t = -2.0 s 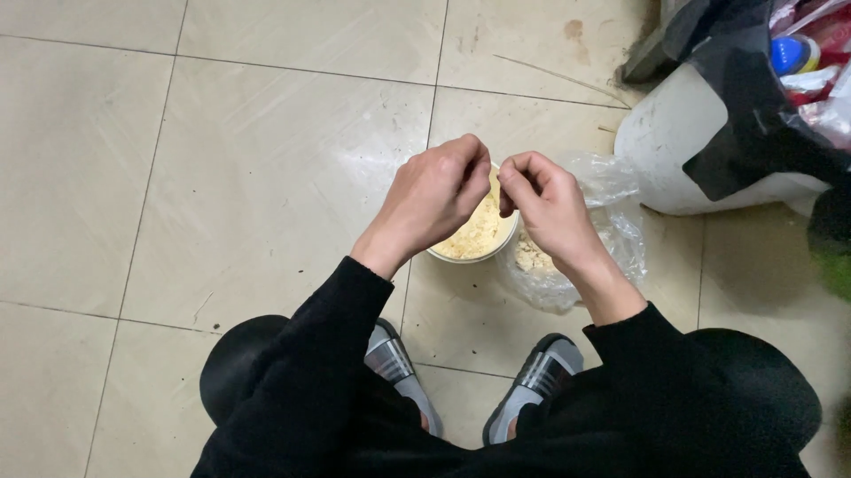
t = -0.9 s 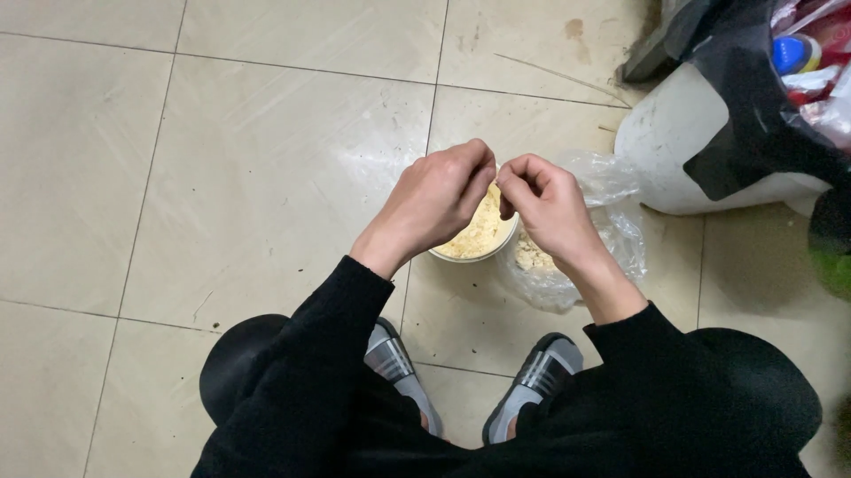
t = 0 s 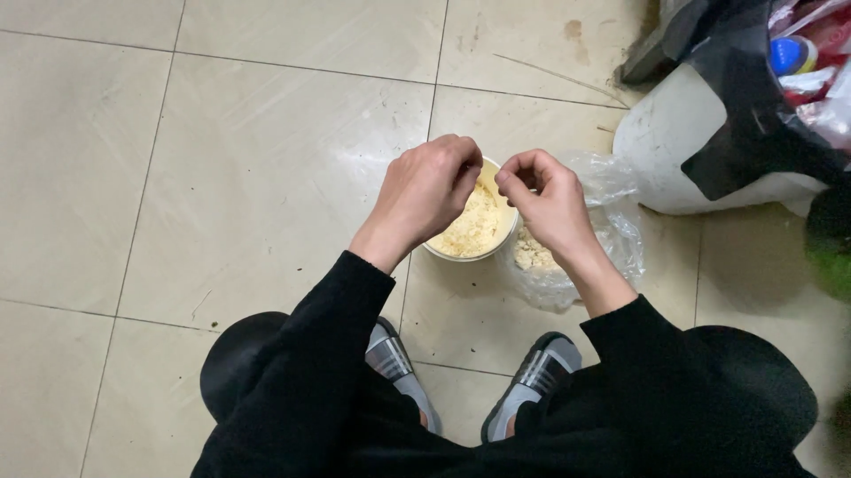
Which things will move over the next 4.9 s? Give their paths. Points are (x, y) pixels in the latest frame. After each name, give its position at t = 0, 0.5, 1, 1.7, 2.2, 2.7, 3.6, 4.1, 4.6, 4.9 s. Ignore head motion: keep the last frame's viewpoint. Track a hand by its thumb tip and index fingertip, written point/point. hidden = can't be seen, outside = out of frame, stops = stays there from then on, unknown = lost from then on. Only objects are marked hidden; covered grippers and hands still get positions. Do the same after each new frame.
pale crumbly food chunk: hidden hidden hidden (555, 250) (567, 224) (531, 184) (520, 195) (534, 191) (520, 200) (526, 195)
left hand: (471, 173)/(473, 175) (487, 216)/(487, 206) (478, 226)/(487, 219) (473, 226)/(482, 220) (480, 218)/(480, 204) (489, 175)/(488, 172) (494, 170)/(497, 171) (479, 158)/(479, 158) (489, 171)/(490, 175) (488, 164)/(486, 177)
right hand: (501, 173)/(502, 173) (598, 168)/(598, 171) (531, 270)/(530, 265) (548, 251)/(554, 243) (580, 207)/(565, 209) (540, 142)/(506, 161) (512, 167)/(503, 173) (524, 162)/(517, 170) (510, 171)/(502, 180) (518, 162)/(510, 172)

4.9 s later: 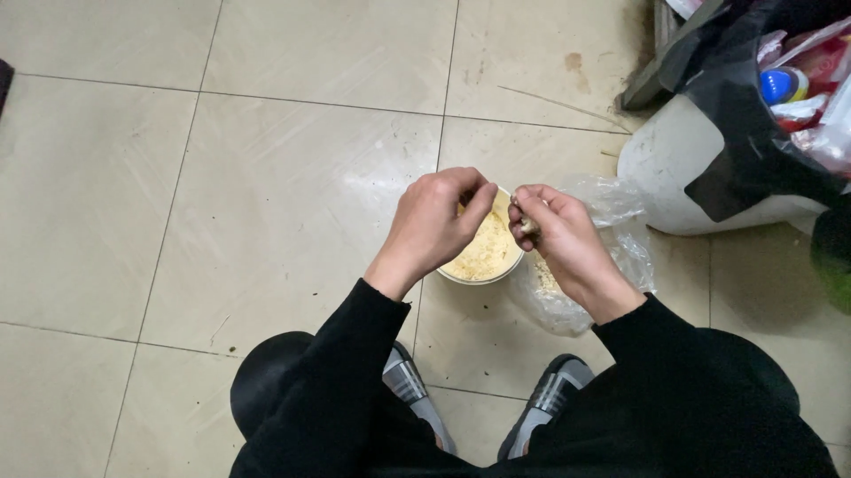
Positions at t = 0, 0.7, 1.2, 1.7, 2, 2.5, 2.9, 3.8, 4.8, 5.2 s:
left hand: (490, 192)/(489, 203) (485, 197)/(487, 202) (488, 206)/(488, 213) (494, 211)/(492, 216) (487, 205)/(485, 208) (493, 209)/(492, 207) (505, 217)/(504, 203) (488, 199)/(494, 196) (487, 191)/(491, 189) (496, 203)/(498, 204)
right hand: (519, 189)/(511, 198) (512, 202)/(507, 196) (503, 202)/(500, 206) (503, 202)/(498, 204) (509, 197)/(503, 205) (514, 194)/(495, 205) (522, 190)/(500, 187) (508, 198)/(497, 202) stops

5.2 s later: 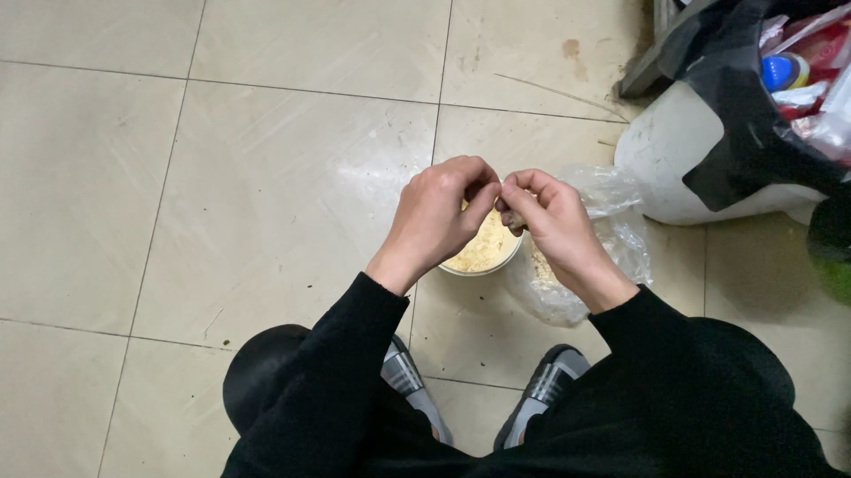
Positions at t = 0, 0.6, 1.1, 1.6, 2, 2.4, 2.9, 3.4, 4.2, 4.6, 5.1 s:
left hand: (493, 192)/(496, 193) (497, 193)/(499, 192) (495, 195)/(496, 195) (493, 195)/(495, 194) (484, 184)/(487, 187) (488, 196)/(492, 197) (482, 187)/(484, 190) (482, 189)/(484, 192) (486, 199)/(489, 201) (491, 197)/(491, 201) (479, 183)/(479, 188)

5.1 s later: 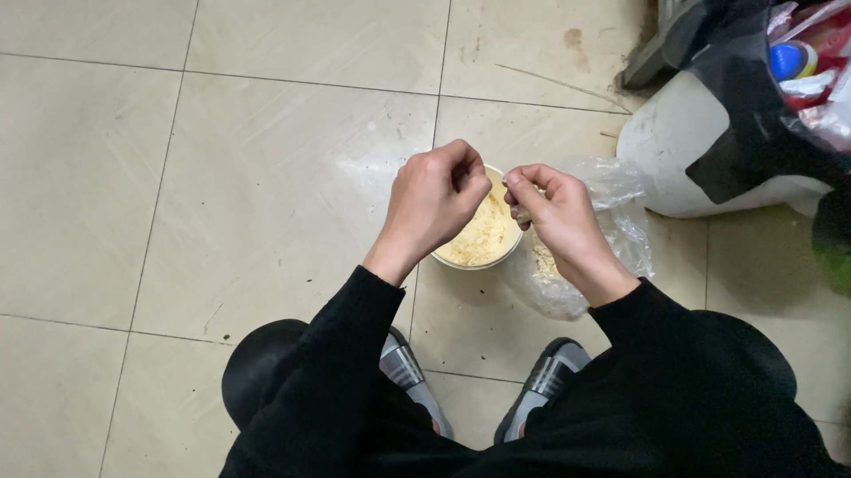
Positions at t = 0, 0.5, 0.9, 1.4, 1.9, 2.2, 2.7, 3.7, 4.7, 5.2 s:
left hand: (479, 176)/(479, 180) (481, 187)/(484, 187) (509, 211)/(509, 198) (487, 176)/(488, 179) (478, 169)/(480, 175) (489, 186)/(486, 175) (479, 177)/(477, 180) (480, 176)/(478, 180) (468, 162)/(468, 166) (482, 183)/(482, 179)
right hand: (513, 175)/(506, 184) (520, 169)/(503, 178) (528, 159)/(503, 158) (515, 174)/(501, 171) (509, 174)/(499, 180) (509, 175)/(503, 181) (511, 172)/(503, 179) (508, 178)/(502, 183) (514, 176)/(505, 186) (508, 181)/(507, 182)

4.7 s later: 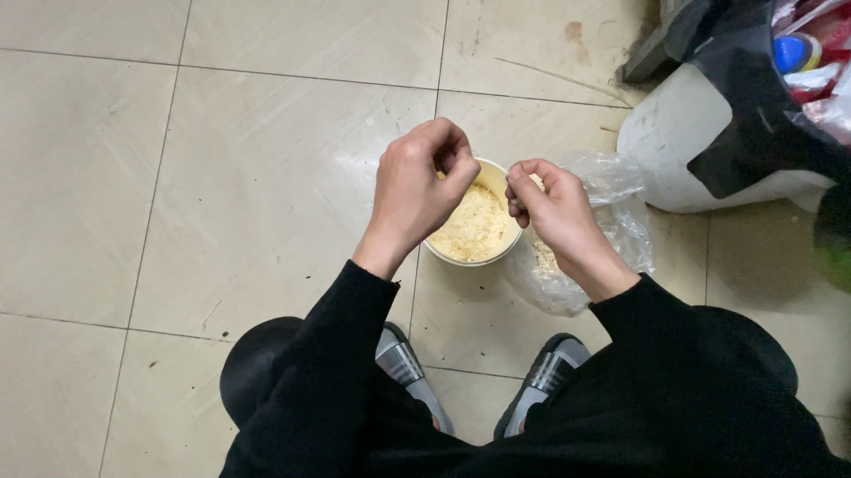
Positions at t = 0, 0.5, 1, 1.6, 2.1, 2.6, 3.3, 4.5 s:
left hand: (467, 157)/(466, 161) (481, 178)/(480, 174) (505, 202)/(505, 196) (486, 183)/(481, 188) (485, 191)/(483, 193) (500, 190)/(495, 198) (497, 204)/(496, 203) (488, 175)/(489, 175)
right hand: (513, 171)/(504, 181) (507, 176)/(506, 177) (523, 160)/(504, 159) (517, 168)/(506, 161) (525, 162)/(514, 160) (510, 175)/(508, 160) (525, 173)/(511, 152) (501, 177)/(494, 181)

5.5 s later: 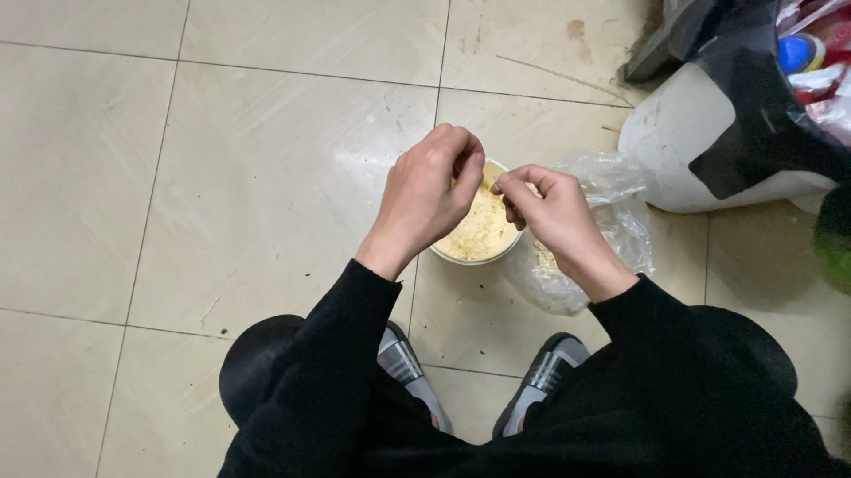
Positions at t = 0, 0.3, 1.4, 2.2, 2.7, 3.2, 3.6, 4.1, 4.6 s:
left hand: (478, 162)/(478, 165) (482, 173)/(483, 178) (481, 165)/(481, 166) (487, 170)/(486, 172) (489, 177)/(490, 175) (501, 184)/(498, 185) (489, 173)/(488, 175) (492, 177)/(489, 181) (499, 176)/(500, 174)
right hand: (502, 181)/(498, 190) (503, 173)/(496, 177) (513, 168)/(510, 176) (510, 175)/(506, 181) (509, 167)/(508, 168) (511, 168)/(497, 156) (504, 175)/(497, 178) (520, 161)/(512, 168) (509, 165)/(504, 171)

